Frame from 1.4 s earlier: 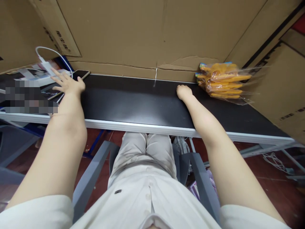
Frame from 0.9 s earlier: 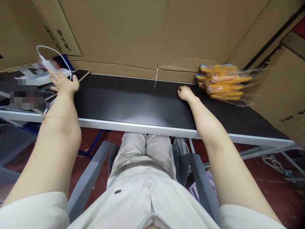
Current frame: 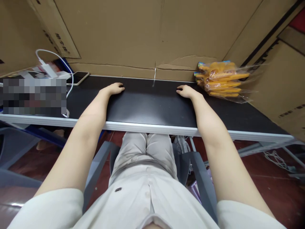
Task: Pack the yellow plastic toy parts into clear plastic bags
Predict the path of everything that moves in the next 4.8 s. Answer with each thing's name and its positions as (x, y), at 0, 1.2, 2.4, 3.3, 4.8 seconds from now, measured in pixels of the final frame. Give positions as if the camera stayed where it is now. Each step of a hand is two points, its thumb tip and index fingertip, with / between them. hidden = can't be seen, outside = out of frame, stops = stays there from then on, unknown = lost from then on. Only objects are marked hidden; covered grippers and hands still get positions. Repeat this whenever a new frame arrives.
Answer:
clear plastic bag with colorful header: (221, 68) (221, 68) (217, 68) (162, 82) (160, 84)
bunch of yellow plastic toy parts: (218, 67) (218, 67) (213, 67) (158, 83) (156, 85)
left hand: (123, 89)/(123, 85) (124, 88)/(122, 85) (124, 88)/(122, 84) (123, 89)/(123, 84) (142, 89)/(144, 90)
right hand: (177, 91)/(177, 88) (209, 59)/(191, 71) (203, 71)/(188, 77) (164, 81)/(164, 87) (163, 85)/(162, 91)

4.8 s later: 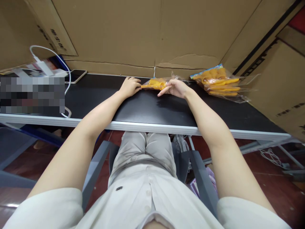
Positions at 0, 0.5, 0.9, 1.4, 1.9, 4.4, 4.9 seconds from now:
clear plastic bag with colorful header: (160, 83) (157, 81) (156, 82) (155, 81) (158, 78) hidden (167, 74)
bunch of yellow plastic toy parts: (155, 84) (154, 82) (152, 86) (153, 84) (157, 79) (162, 78) (160, 79)
left hand: (141, 88)/(143, 89) (143, 84)/(143, 86) (149, 85)/(149, 87) (150, 90)/(152, 85) (143, 80)/(146, 83) unknown
right hand: (163, 84)/(162, 89) (163, 84)/(161, 83) (149, 97)/(147, 81) (155, 86)/(152, 84) (158, 83)/(157, 76) (159, 86)/(157, 84) (166, 73)/(166, 74)

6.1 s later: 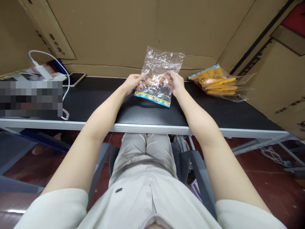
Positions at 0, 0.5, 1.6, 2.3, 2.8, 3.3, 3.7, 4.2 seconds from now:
clear plastic bag with colorful header: (160, 76) (159, 75) (150, 80) (146, 77) (158, 69) (159, 60) (138, 46) (91, 61)
right hand: (170, 62)/(166, 72) (174, 61)/(171, 73) (159, 65)/(166, 76) (157, 67)/(164, 78) (171, 60)/(171, 73) (173, 59)/(171, 66) (168, 62)/(168, 65) (149, 87)/(149, 82)

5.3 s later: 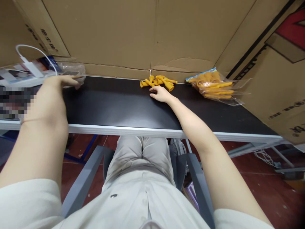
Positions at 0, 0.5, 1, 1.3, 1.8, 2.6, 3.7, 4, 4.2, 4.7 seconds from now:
clear plastic bag with colorful header: (210, 79) (210, 79) (210, 79) (210, 79) (210, 79) (210, 79) (210, 79) (207, 78) (195, 76) (156, 69)
bunch of yellow plastic toy parts: (210, 80) (210, 80) (210, 80) (210, 80) (210, 80) (210, 80) (210, 80) (207, 79) (195, 77) (153, 69)
right hand: (151, 96)/(147, 91) (154, 92)/(152, 89) (154, 92)/(152, 88) (153, 93)/(151, 89) (153, 93)/(151, 89) (154, 93)/(152, 88) (207, 79)/(192, 80) (199, 70)/(187, 78) unknown

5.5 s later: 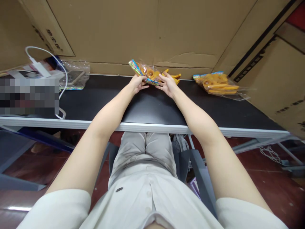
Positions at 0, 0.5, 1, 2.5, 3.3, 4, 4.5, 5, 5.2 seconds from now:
clear plastic bag with colorful header: (149, 72) (146, 74) (146, 71) (154, 68) (149, 53) (138, 36) (145, 50) (153, 70) (152, 72)
bunch of yellow plastic toy parts: (150, 73) (147, 74) (146, 69) (156, 77) (150, 76) (151, 82) stops
left hand: (151, 75)/(150, 69) (147, 66)/(150, 75) (142, 68)/(148, 72) (144, 57)/(148, 60) (141, 42)/(148, 48) (128, 33)/(129, 31) (132, 48)/(137, 43) (147, 80)/(151, 80) (145, 67)/(146, 69)
right hand: (157, 72)/(158, 69) (156, 81)/(155, 78) (156, 75)/(158, 78) (164, 58)/(160, 62) (155, 66)/(154, 69) (149, 92)/(147, 89) (155, 80)/(154, 83) (171, 63)/(171, 70) (165, 71)/(169, 73)

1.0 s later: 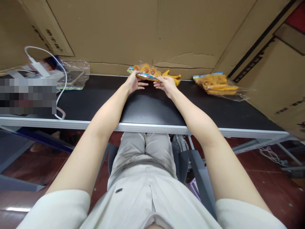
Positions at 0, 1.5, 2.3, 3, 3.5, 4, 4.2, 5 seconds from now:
clear plastic bag with colorful header: (145, 71) (153, 69) (148, 54) (138, 37) (145, 50) (152, 70) (151, 73) (152, 77)
bunch of yellow plastic toy parts: (146, 70) (155, 78) (150, 77) (151, 82) stops
left hand: (142, 68)/(148, 73) (144, 58)/(148, 60) (140, 43)/(148, 49) (128, 34)/(129, 32) (132, 48)/(136, 44) (147, 80)/(151, 80) (145, 68)/(146, 69) (140, 66)/(142, 71)
right hand: (156, 76)/(157, 79) (163, 58)/(160, 63) (155, 67)/(153, 70) (149, 93)/(147, 90) (155, 80)/(153, 84) (171, 64)/(171, 70) (165, 72)/(169, 73) (164, 73)/(166, 75)

